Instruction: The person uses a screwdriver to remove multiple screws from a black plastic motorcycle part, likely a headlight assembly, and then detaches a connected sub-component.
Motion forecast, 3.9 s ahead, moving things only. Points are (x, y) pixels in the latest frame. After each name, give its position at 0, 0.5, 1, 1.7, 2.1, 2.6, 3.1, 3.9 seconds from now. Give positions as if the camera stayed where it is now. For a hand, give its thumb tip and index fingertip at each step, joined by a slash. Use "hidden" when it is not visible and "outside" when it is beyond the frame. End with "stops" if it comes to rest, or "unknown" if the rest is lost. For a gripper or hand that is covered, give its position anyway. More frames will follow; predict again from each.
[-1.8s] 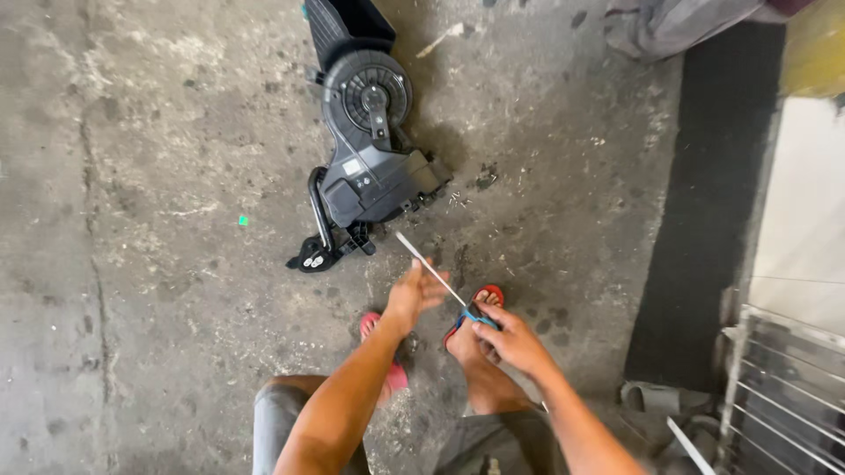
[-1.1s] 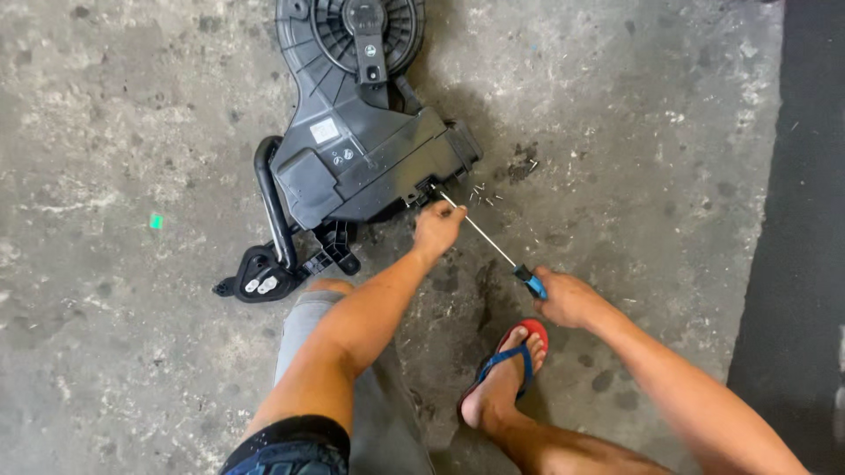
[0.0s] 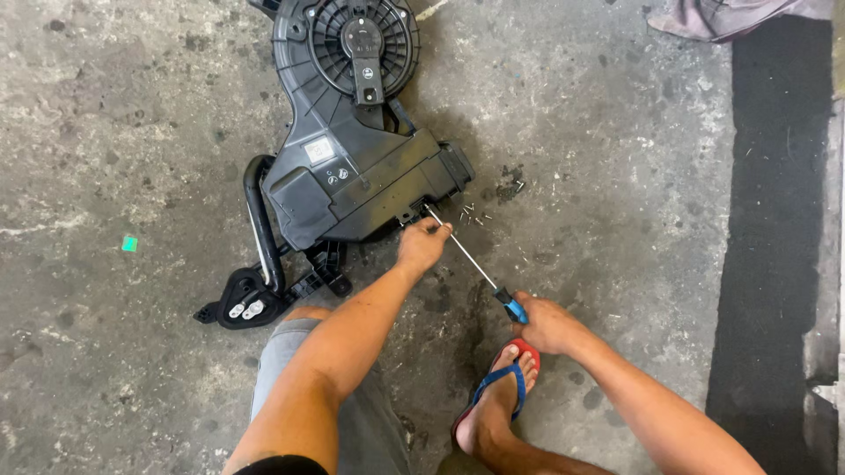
left hand: (450, 224)/(442, 225) (451, 224)/(444, 226) (448, 219)/(444, 227) (466, 222)/(462, 233) (465, 218)/(466, 230) (460, 216)/(467, 229) (453, 214)/(458, 226) (455, 210)/(460, 224)
right hand: (515, 327)/(517, 304) (512, 326)/(516, 298) (511, 322)/(515, 294) (525, 298)/(534, 281) (536, 303)/(541, 290) (539, 294)/(527, 299) (525, 308)/(537, 285) (530, 288)/(521, 292)

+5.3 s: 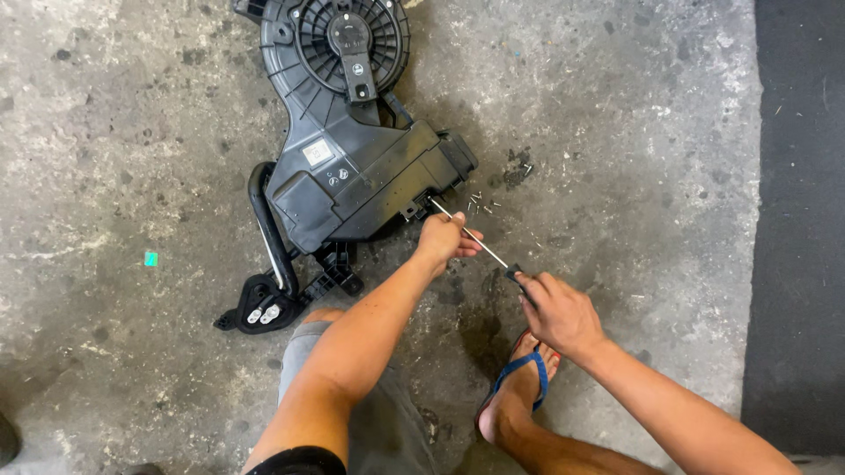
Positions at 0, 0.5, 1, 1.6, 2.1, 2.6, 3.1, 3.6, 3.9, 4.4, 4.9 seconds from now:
long screwdriver with blue and black handle: (494, 256) (485, 283) (480, 279) (480, 275) (483, 280) (472, 288) (468, 288) (473, 284) stops
left hand: (459, 213)/(468, 223) (450, 223)/(446, 228) (437, 227)/(427, 238) (434, 221)/(428, 232) (435, 222)/(434, 233) (431, 225)/(435, 225) (428, 228)/(432, 230) (432, 232)/(431, 236) (433, 231)/(429, 232) (442, 235)/(443, 242) (439, 227)/(440, 236)
right hand: (526, 299)/(524, 272) (515, 330)/(519, 323) (512, 326)/(512, 307) (508, 317)/(512, 302) (494, 311)/(500, 310) (487, 300)/(489, 315) (486, 293)/(486, 308) (480, 293)/(480, 291) (479, 298)/(479, 295) (483, 302)/(488, 280) (486, 301)/(482, 289)

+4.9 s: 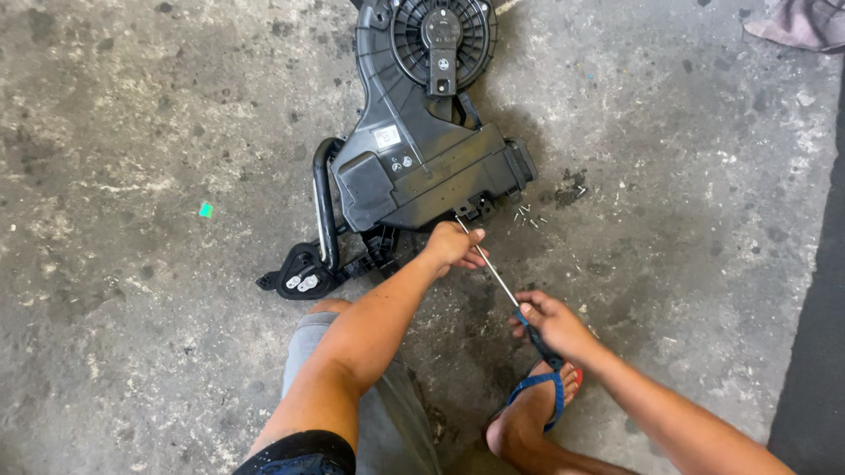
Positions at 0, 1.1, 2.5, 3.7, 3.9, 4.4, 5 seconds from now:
long screwdriver with blue and black handle: (507, 292) (506, 293) (535, 228) (531, 224) (536, 262) (522, 289) (543, 282)
left hand: (481, 231)/(480, 241) (473, 229)/(476, 238) (501, 280)/(486, 267) (492, 256)/(495, 260) (493, 237)/(514, 250) (468, 235)/(472, 230) (475, 248)/(475, 241)
right hand: (517, 311)/(513, 300) (512, 309)/(507, 289) (535, 238)/(535, 209) (545, 235)/(549, 220) (528, 264)/(530, 249) (526, 305)/(520, 292) (549, 302)/(542, 289)

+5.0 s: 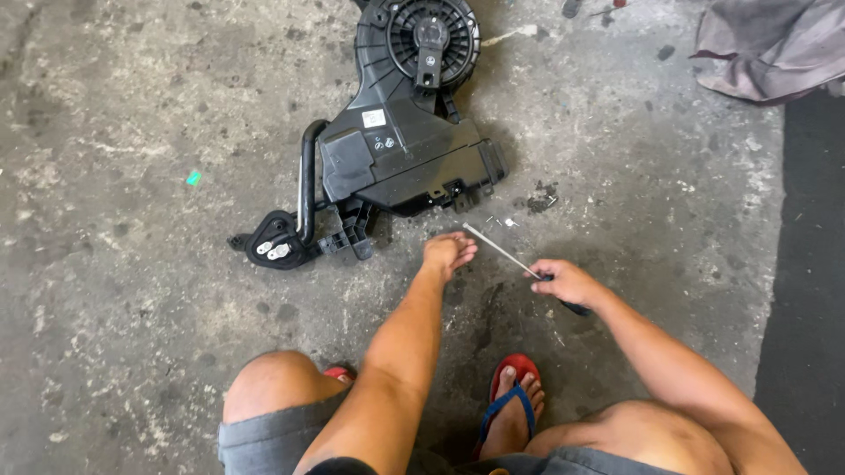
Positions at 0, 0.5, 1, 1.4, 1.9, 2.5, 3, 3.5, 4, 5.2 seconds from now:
long screwdriver with blue and black handle: (526, 269) (528, 272) (527, 268) (528, 262) (535, 260) (569, 255) (460, 250) (431, 264) (428, 257) (411, 216)
left hand: (463, 241)/(463, 235) (457, 235)/(455, 228) (460, 227)/(461, 225) (462, 223)/(458, 229) (463, 220)/(463, 228) (474, 212)/(478, 218) (394, 227)/(401, 227) (397, 217)/(400, 219) (395, 219)/(400, 220) (414, 228)/(417, 223)
right hand: (531, 288)/(524, 277) (534, 280)/(527, 275) (535, 275)/(527, 270) (535, 274)/(528, 270) (541, 270)/(534, 264) (586, 245)/(561, 243) (515, 289)/(489, 256) (458, 308)/(437, 275) (451, 303)/(431, 269) (382, 224)/(387, 198)

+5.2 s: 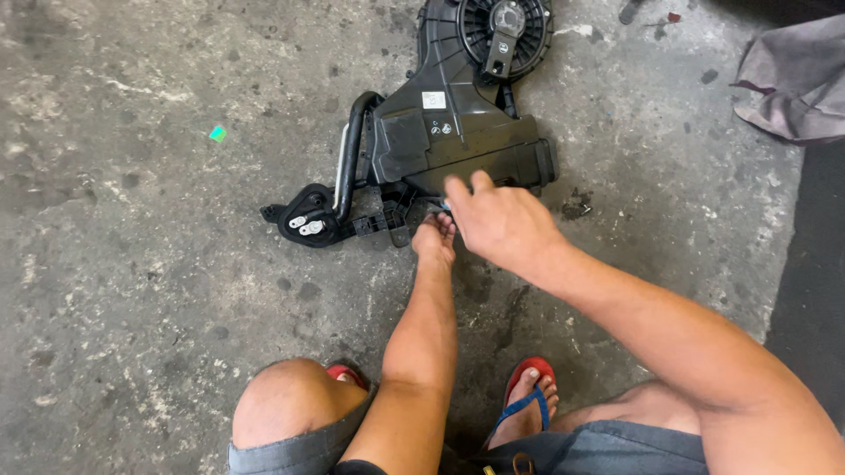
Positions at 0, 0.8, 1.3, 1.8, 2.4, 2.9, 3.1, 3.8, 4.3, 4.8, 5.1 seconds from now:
long screwdriver with blue and black handle: (448, 205) (450, 195) (446, 201) (452, 204) (492, 207) (521, 210) (532, 210) (543, 257) (547, 255) hidden hidden
black plastic blower housing with metal pipes: (461, 99) (461, 99) (461, 99) (461, 99) (464, 95) (480, 99) (500, 100) stops
left hand: (432, 217)/(435, 213) (392, 365)/(412, 376) outside/(431, 474) outside (373, 200)/(369, 202) (441, 221)/(443, 230) (450, 215)/(454, 227) (516, 236)/(511, 239) (516, 235)/(507, 232) (506, 244)/(511, 240) (488, 235)/(488, 239)
right hand: (451, 208)/(458, 182) (447, 208)/(440, 169) (447, 214)/(440, 180) (454, 216)/(444, 179) (452, 198)/(453, 165) (524, 216)/(517, 186) (546, 233)/(548, 210) (586, 299)/(592, 274) (592, 292)/(598, 269) (570, 231)/(569, 215) (572, 206)/(566, 164)

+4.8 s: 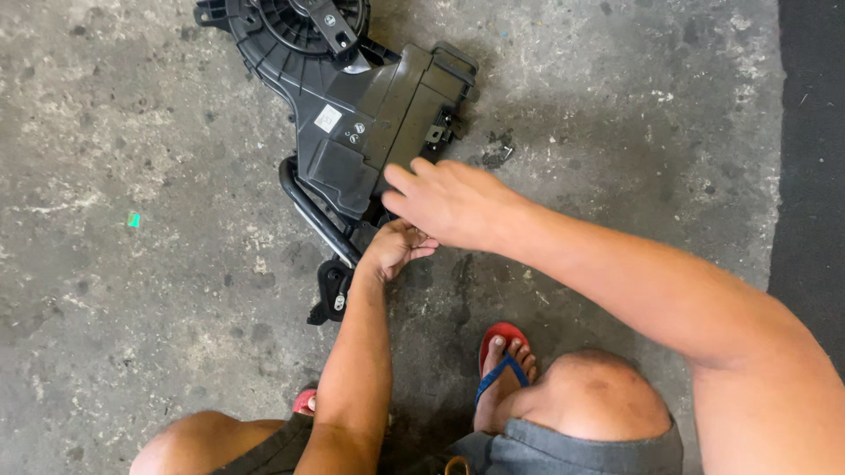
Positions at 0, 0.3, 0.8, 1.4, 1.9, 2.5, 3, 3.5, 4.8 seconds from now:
long screwdriver with blue and black handle: hidden hidden hidden hidden hidden hidden (402, 190) hidden (465, 251)
left hand: (423, 230)/(431, 223) (397, 229)/(402, 232) (389, 224)/(394, 229) (392, 236)/(393, 235) (399, 238)/(396, 238) (378, 219)/(388, 224) (390, 211)/(398, 209) (404, 211)/(406, 207) (384, 226)/(392, 229)
right hand: (422, 221)/(416, 205) (400, 201)/(374, 161) (390, 197)/(403, 179) (401, 197)/(402, 176) (399, 205)/(379, 159) (397, 175)/(422, 164) (386, 203)/(407, 180) (419, 221)/(418, 206) (507, 256)/(511, 246)

